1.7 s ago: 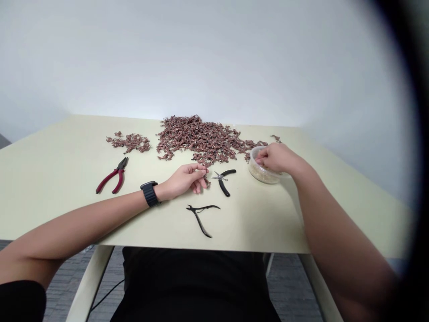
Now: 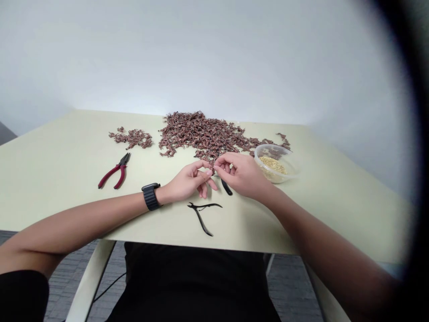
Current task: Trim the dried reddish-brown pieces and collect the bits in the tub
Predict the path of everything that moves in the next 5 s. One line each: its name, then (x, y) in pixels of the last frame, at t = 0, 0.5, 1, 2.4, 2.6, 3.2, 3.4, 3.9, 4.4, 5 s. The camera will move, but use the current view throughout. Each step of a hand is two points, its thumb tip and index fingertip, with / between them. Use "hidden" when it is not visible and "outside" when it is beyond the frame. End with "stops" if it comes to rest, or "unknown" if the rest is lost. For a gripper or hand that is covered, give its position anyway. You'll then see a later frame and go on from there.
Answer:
black-handled pliers with silver jaws: (223, 181) (223, 181) (223, 181) (223, 181) (223, 181) (223, 181) (223, 181) (223, 181) (223, 181) (217, 159)
small reddish-brown piece: (212, 170) (212, 168) (212, 164) (211, 165) (211, 165) (211, 166) (211, 166) (211, 166) (209, 166) (207, 163)
left hand: (216, 171)/(215, 173) (216, 169)/(216, 172) (211, 171)/(217, 166) (212, 173)/(217, 169) (213, 171)/(218, 171) (214, 169)/(218, 168) (213, 171)/(217, 167) (213, 167)/(218, 170) (213, 171)/(210, 165) (210, 164)/(209, 164)
right hand: (218, 169)/(217, 171) (219, 169)/(217, 172) (212, 166)/(217, 174) (214, 166)/(215, 171) (212, 166)/(215, 171) (212, 165)/(215, 172) (211, 166)/(217, 173) (218, 168)/(214, 171) (214, 163)/(221, 174) (231, 151)/(237, 165)

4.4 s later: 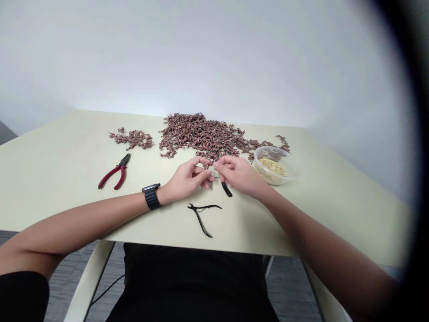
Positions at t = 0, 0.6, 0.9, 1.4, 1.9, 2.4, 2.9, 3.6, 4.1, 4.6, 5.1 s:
black-handled pliers with silver jaws: (224, 183) (216, 161) (214, 163) (214, 164) (214, 164) (214, 164) (214, 159) (218, 163) stops
left hand: (213, 172)/(210, 166) (210, 165)/(209, 166) (212, 170)/(213, 174) (213, 170)/(209, 182) (213, 171)/(207, 183) (215, 173)/(210, 178) (211, 166)/(209, 175) (208, 162)/(208, 168) (208, 160)/(203, 166) (208, 160)/(204, 167) (204, 165)/(209, 156)
right hand: (214, 164)/(221, 175) (231, 153)/(236, 167) (223, 155)/(225, 168) (222, 155)/(224, 163) (207, 186)/(213, 157) (212, 186)/(212, 157) (214, 168)/(213, 159) (218, 171)/(222, 172) (219, 171)/(225, 173) (219, 170)/(227, 174) (221, 161)/(217, 177)

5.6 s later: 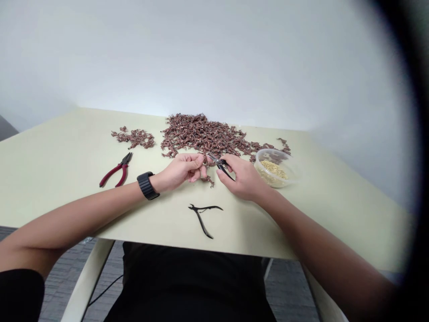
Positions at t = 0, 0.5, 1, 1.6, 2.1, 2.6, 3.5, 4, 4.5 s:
left hand: (206, 158)/(201, 170) (206, 160)/(201, 171) (205, 157)/(201, 169) (207, 160)/(210, 166) (207, 158)/(209, 166) (207, 157)/(202, 172) (207, 158)/(202, 174) (205, 163)/(209, 161) (208, 159)/(207, 168)
right hand: (219, 171)/(219, 167) (220, 171)/(220, 169) (220, 171)/(223, 170) (219, 169)/(223, 176) (219, 168)/(224, 172) (219, 171)/(223, 172) (220, 171)/(223, 171) (219, 164)/(218, 176) (219, 168)/(222, 169)

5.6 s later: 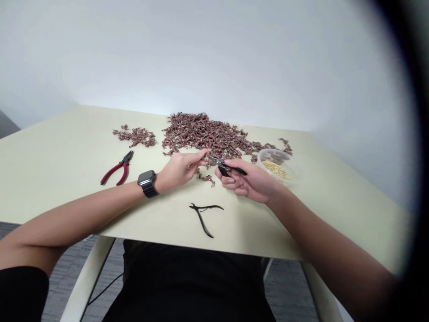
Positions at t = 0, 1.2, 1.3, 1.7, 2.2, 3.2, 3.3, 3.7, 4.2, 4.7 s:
left hand: (203, 163)/(212, 153) (209, 159)/(203, 173) (209, 159)/(203, 173) (211, 160)/(202, 174) (200, 163)/(212, 154) (209, 164)/(208, 170) (206, 166)/(210, 162) (207, 157)/(207, 164) (208, 160)/(203, 172) (208, 159)/(201, 171)
right hand: (224, 162)/(220, 178) (222, 172)/(222, 168) (222, 172)/(223, 168) (222, 172)/(224, 170) (225, 162)/(221, 179) (220, 170)/(224, 178) (219, 168)/(217, 182) (225, 167)/(233, 170) (222, 171)/(225, 171) (223, 172)/(222, 169)

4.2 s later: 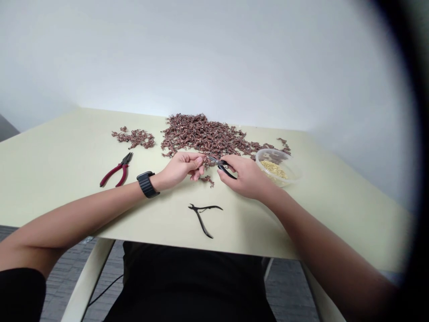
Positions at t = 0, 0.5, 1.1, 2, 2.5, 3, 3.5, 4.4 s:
left hand: (206, 160)/(202, 173) (206, 159)/(199, 172) (210, 162)/(207, 171) (206, 160)/(207, 161) (209, 161)/(202, 172) (209, 162)/(203, 172) (194, 161)/(210, 155) (208, 161)/(205, 168)
right hand: (221, 171)/(224, 171) (221, 173)/(221, 169) (218, 171)/(225, 176) (216, 168)/(217, 174) (218, 170)/(228, 173) (218, 171)/(227, 175) (221, 163)/(217, 179) (218, 170)/(225, 175)

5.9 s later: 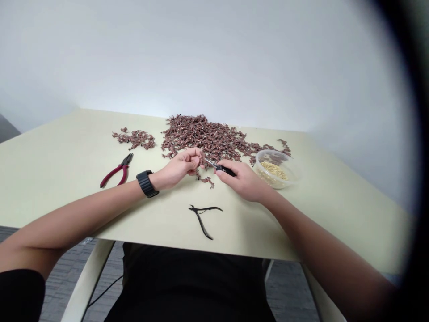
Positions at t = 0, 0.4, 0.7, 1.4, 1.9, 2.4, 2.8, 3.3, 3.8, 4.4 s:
left hand: (201, 168)/(201, 162) (205, 165)/(198, 165) (204, 169)/(197, 167) (202, 156)/(200, 162) (206, 165)/(210, 167) (203, 166)/(208, 168) (205, 164)/(207, 170) (206, 165)/(205, 168) (206, 166)/(209, 160) (208, 166)/(210, 169)
right hand: (217, 172)/(219, 177) (218, 174)/(218, 169) (219, 175)/(216, 166) (220, 172)/(218, 165) (217, 175)/(220, 176) (220, 167)/(217, 178) (216, 175)/(216, 172) (215, 175)/(217, 176) (218, 165)/(217, 177) (217, 174)/(218, 171)

